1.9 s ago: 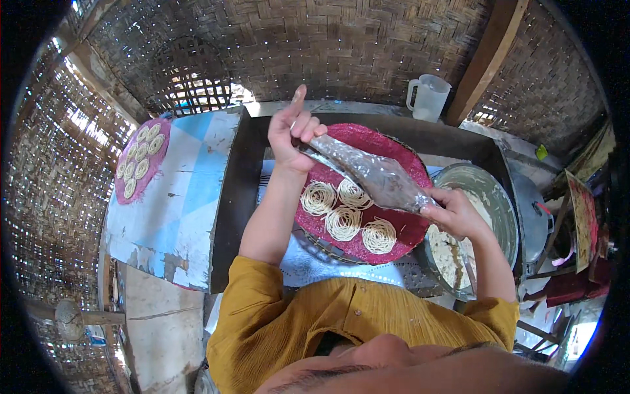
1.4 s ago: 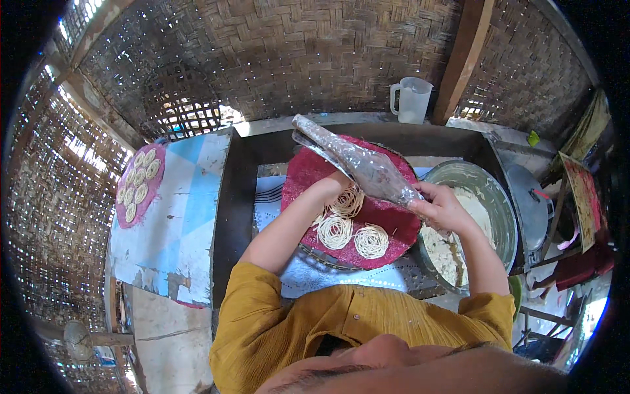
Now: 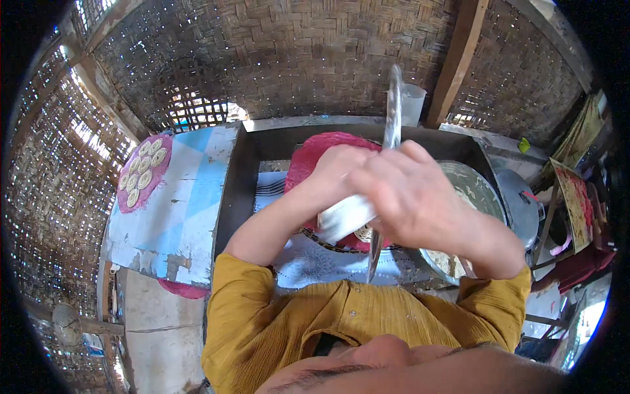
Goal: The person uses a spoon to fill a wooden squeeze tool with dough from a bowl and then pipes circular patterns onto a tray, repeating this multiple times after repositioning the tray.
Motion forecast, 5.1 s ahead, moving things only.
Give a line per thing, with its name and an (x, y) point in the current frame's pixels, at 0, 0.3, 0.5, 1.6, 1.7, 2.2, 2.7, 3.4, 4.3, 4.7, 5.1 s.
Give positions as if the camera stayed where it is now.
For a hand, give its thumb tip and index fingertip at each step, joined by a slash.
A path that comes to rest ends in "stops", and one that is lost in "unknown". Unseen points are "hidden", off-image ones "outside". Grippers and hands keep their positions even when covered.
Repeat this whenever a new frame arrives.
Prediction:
wooden press plunger with handles: (359, 209) (455, 232) (510, 254) (408, 251) (407, 256) (412, 260) (421, 251) (414, 261) (417, 248) (415, 238) (413, 236)
press barrel with dark handles: (388, 163) (387, 204) (346, 170) (345, 245) (350, 256) (367, 259) (406, 225) (433, 223) (434, 208) (413, 188) (411, 188)
long dough spoon with wooden handle: (452, 264) (452, 264) (452, 264) (486, 242) (488, 241) (452, 247) (474, 238) (512, 211) (511, 216) (505, 190) (496, 203)
left hand: (378, 188)/(378, 175) (370, 205)/(369, 196) (366, 185)/(368, 172) (374, 253)/(369, 225) (376, 258)/(372, 227) (382, 267)/(387, 242) (420, 240)/(409, 214) (442, 223)/(430, 212) (441, 209)/(427, 198) (421, 190)/(424, 181) (424, 197)/(419, 183)
right hand: (377, 202)/(352, 172) (471, 211)/(482, 153) (557, 247)/(577, 223) (500, 246)/(497, 243) (501, 245)/(498, 242) (460, 260)/(458, 256) (490, 247)/(483, 244) (513, 211)/(510, 194) (505, 217)/(503, 210) (509, 200)/(515, 192) (502, 209)/(505, 200)

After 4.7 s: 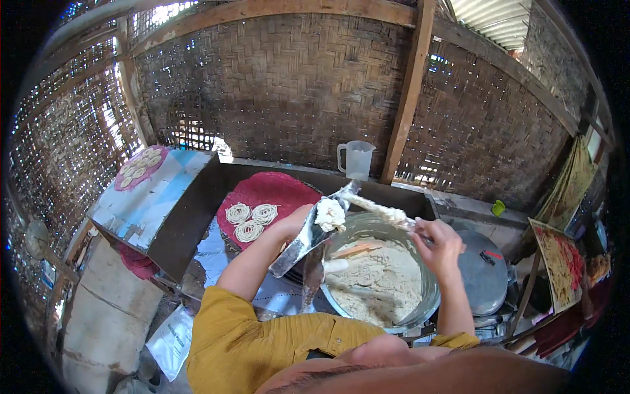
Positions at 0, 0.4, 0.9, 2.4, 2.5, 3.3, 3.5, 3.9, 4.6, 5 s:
wooden press plunger with handles: (317, 270) (312, 266) (308, 272) (331, 262) (329, 260) (352, 232) (331, 223) (279, 233) (173, 224) (177, 227)
press barrel with dark handles: (320, 223) (315, 220) (330, 235) (323, 200) (317, 198) (271, 229) (269, 229) (271, 245) (193, 244) (200, 242)
long dough spoon with wooden handle: (396, 218) (384, 232) (368, 234) (384, 248) (388, 248) (395, 277) (396, 284) (399, 300) stops
round tray with red mesh: (269, 210) (269, 210) (269, 210) (269, 210) (269, 210) (269, 210) (269, 210) (269, 210) (283, 231) (276, 231)
left hand: (328, 225)/(334, 218) (326, 230)/(326, 218) (336, 239)/(331, 228) (339, 224)/(346, 198) (334, 222)/(339, 197) (284, 241)/(294, 212) (278, 248)/(282, 220) (275, 261)/(283, 235) (202, 241)/(206, 223) (201, 240)/(203, 226)
right hand: (417, 236)/(424, 226) (406, 245)/(411, 236) (381, 244)/(383, 236) (400, 255)/(403, 247) (404, 259)/(407, 252) (371, 240)/(345, 224) (313, 252)/(355, 198) (273, 278)/(282, 228) (336, 234)/(338, 237) (327, 255)/(325, 258)

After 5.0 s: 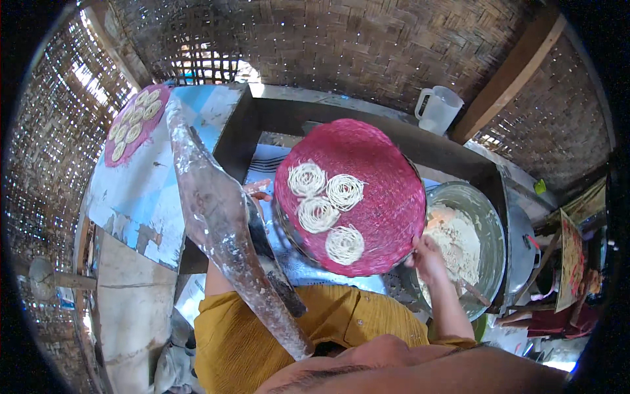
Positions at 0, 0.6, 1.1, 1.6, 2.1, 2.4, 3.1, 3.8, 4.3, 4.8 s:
wooden press plunger with handles: (219, 219) (430, 209) (440, 215) (416, 217) (413, 227) (393, 222) (411, 243) (443, 234) (433, 239) (439, 251)
press barrel with dark handles: (258, 236) (376, 211) (391, 228) (383, 223) (376, 226) (356, 221) (376, 233) (411, 237) (407, 238) (411, 249)
left hand: (262, 236)/(257, 207) (360, 223)/(390, 161) (368, 126)/(391, 81) (312, 101)/(340, 113) (285, 102)/(316, 124) (257, 85)/(282, 114) (384, 201)/(381, 221) (347, 82)/(419, 101) (371, 110)/(411, 117) (355, 101)/(413, 104)
right hand: (415, 238)/(411, 239) (439, 290)/(402, 241) (464, 271)/(420, 247) (453, 276)/(426, 255) (453, 301)/(438, 260) (436, 299)/(422, 255) (435, 305)/(426, 260) (456, 305)/(433, 274) (452, 283)/(433, 281) (455, 310)/(446, 287)

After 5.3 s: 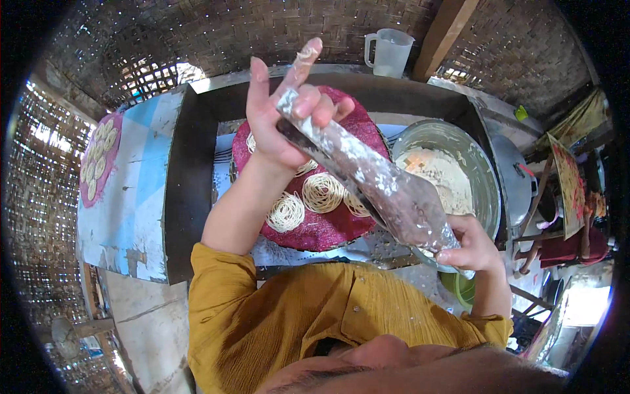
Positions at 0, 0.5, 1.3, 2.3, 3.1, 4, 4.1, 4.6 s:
wooden press plunger with handles: (399, 199) (419, 199) (432, 167) (373, 133) (393, 154) (417, 125) (419, 125) (250, 169)
press barrel with dark handles: (364, 200) (390, 203) (401, 172) (344, 140) (360, 156) (390, 129) (393, 129) (336, 165)
left hand: (252, 65)/(321, 42) (383, 147)/(396, 170) (329, 59)/(371, 64) (266, 46)/(281, 19) (284, 60)/(305, 38) (354, 143)/(351, 136) (346, 149)/(342, 130) (285, 154)/(276, 138)
right hand: (439, 260)/(428, 223) (450, 264)/(438, 232) (466, 223)/(436, 211) (421, 170)/(413, 177) (435, 192)/(426, 178) (446, 169)/(437, 165) (447, 167)/(437, 165) (383, 146)/(384, 126)

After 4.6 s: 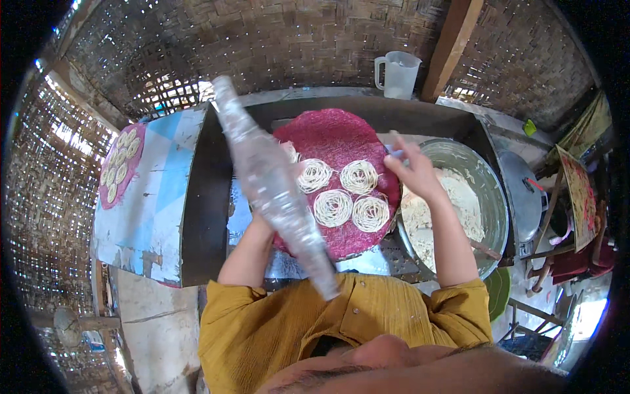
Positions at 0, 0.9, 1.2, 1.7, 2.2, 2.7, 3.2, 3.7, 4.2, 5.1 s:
wooden press plunger with handles: (268, 182) (192, 246) (199, 243) (423, 224) (482, 305) (501, 219) (383, 229) (385, 261) (385, 251) (417, 242)
press barrel with dark handles: (346, 180) (220, 255) (225, 247) (401, 226) (441, 254) (417, 226) (271, 264) (299, 293) (319, 262) (437, 223)
long dough spoon with wooden handle: (474, 244) (474, 244) (474, 244) (474, 244) (474, 244) (474, 244) (452, 238) (465, 238) (439, 245) (517, 214)
left hand: (301, 170)/(293, 155) (233, 239)/(211, 194) (247, 237)/(224, 199) (382, 229)/(376, 229) (414, 261)/(413, 256) (453, 235)/(463, 211) (302, 266)/(295, 207) (349, 269)/(335, 236) (349, 253)/(347, 233) (446, 231)/(435, 204)
right hand: (391, 165)/(393, 146) (386, 235)/(382, 238) (386, 229)/(381, 232) (422, 221)/(441, 184) (503, 302)/(525, 264) (530, 251)/(535, 232) (471, 243)/(469, 239) (485, 245)/(485, 243) (450, 255)/(449, 251) (529, 224)/(533, 203)

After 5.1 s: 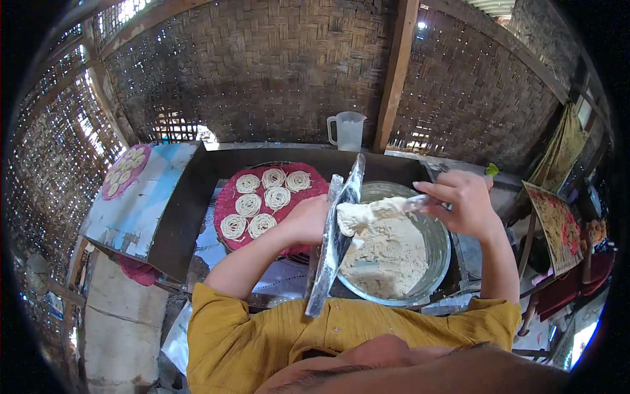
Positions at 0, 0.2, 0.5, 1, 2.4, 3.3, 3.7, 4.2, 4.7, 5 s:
wooden press plunger with handles: (323, 241) (323, 234) (313, 244) (312, 223) (311, 235) (339, 242) (345, 246) (331, 233) (296, 218) (289, 239)
press barrel with dark handles: (341, 227) (339, 219) (308, 201) (323, 205) (327, 211) (342, 193) (344, 190) (312, 170) (255, 160) (274, 163)
long dough spoon with wooden handle: (406, 205) (386, 210) (406, 193) (401, 203) (369, 210) (386, 203) (385, 200) (397, 210) (379, 217) (349, 217)
left hand: (346, 231)/(341, 214) (343, 220)/(337, 209) (324, 210)/(324, 191) (327, 209)/(322, 200) (333, 217)/(325, 208) (348, 194)/(349, 185) (342, 196)/(345, 188) (333, 203)/(337, 170) (257, 178)/(268, 167) (256, 189)/(269, 180)
right hand: (424, 213)/(423, 193) (394, 221)/(386, 210) (436, 207)/(439, 194) (420, 212)/(425, 201) (380, 219)/(372, 210) (400, 224)/(407, 220) (393, 217)/(400, 214) (407, 231)/(410, 227) (390, 233)/(394, 226) (361, 227)/(366, 221)

